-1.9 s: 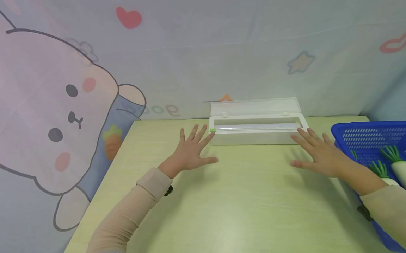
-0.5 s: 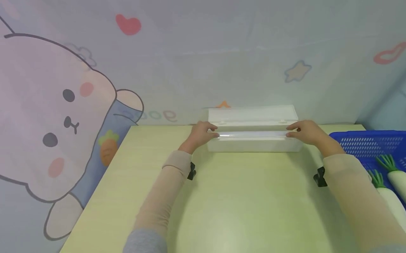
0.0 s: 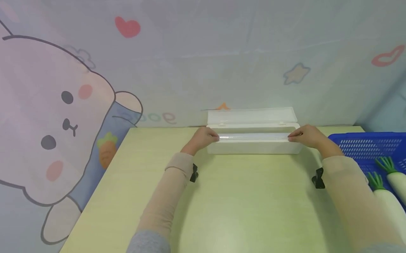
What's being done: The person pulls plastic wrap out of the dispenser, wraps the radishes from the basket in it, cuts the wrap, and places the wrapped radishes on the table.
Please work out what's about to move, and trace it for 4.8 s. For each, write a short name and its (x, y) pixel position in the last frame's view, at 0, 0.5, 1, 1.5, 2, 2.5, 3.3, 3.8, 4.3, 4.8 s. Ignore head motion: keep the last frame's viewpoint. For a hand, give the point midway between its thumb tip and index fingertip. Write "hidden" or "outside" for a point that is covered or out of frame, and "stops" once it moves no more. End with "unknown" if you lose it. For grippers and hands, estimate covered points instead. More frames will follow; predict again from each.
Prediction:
clear plastic wrap sheet: (254, 137) (254, 135) (254, 131) (255, 129) (254, 128) (255, 126) (256, 121) (256, 119) (257, 117) (258, 114)
left hand: (217, 137) (216, 136) (216, 128) (216, 124) (215, 121) (216, 116) (214, 109) (214, 105) (214, 99) (214, 94)
right hand: (282, 138) (283, 133) (283, 126) (285, 123) (284, 120) (286, 114) (288, 106) (290, 102) (294, 96) (296, 90)

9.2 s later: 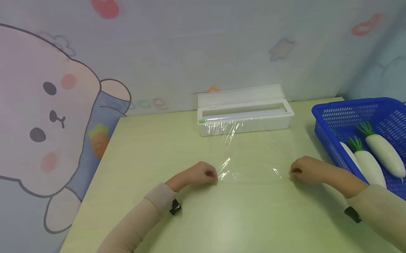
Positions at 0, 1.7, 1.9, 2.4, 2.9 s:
white radish with green top: (384, 152) (384, 152) (378, 139) (366, 111) (355, 86)

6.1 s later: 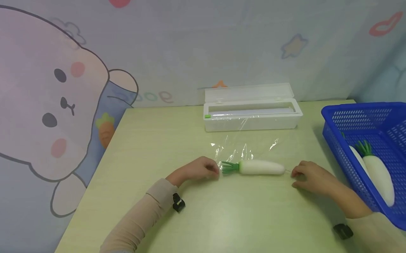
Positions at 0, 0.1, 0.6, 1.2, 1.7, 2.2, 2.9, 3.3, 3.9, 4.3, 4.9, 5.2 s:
left hand: (216, 173) (216, 173) (216, 173) (216, 172) (215, 165) (216, 160) (216, 159) (216, 158) (215, 159) (216, 155) (241, 182) (243, 176)
right hand: (285, 179) (285, 177) (288, 177) (290, 170) (289, 161) (288, 156) (283, 162) (284, 159) (285, 157) (279, 161) (257, 186) (259, 179)

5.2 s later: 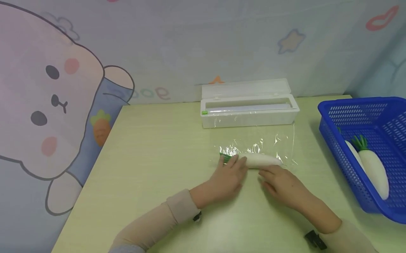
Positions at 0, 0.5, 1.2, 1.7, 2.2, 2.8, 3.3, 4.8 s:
white radish with green top: (254, 161) (252, 155) (250, 149) (250, 145) (250, 141) (249, 137) (247, 131) (240, 130)
clear plastic wrap sheet: (254, 143) (252, 140) (251, 135) (251, 133) (250, 131) (250, 130) (248, 127) (249, 118)
left hand: (240, 172) (240, 160) (238, 150) (237, 143) (237, 141) (236, 133) (232, 131) (206, 112)
right hand: (256, 175) (256, 160) (253, 149) (260, 142) (273, 131) (253, 135) (252, 132) (209, 111)

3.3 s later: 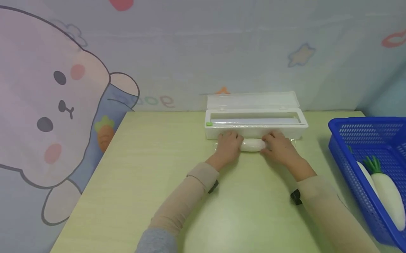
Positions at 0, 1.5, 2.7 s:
left hand: (236, 142) (211, 121) (212, 124)
right hand: (258, 144) (214, 121) (255, 124)

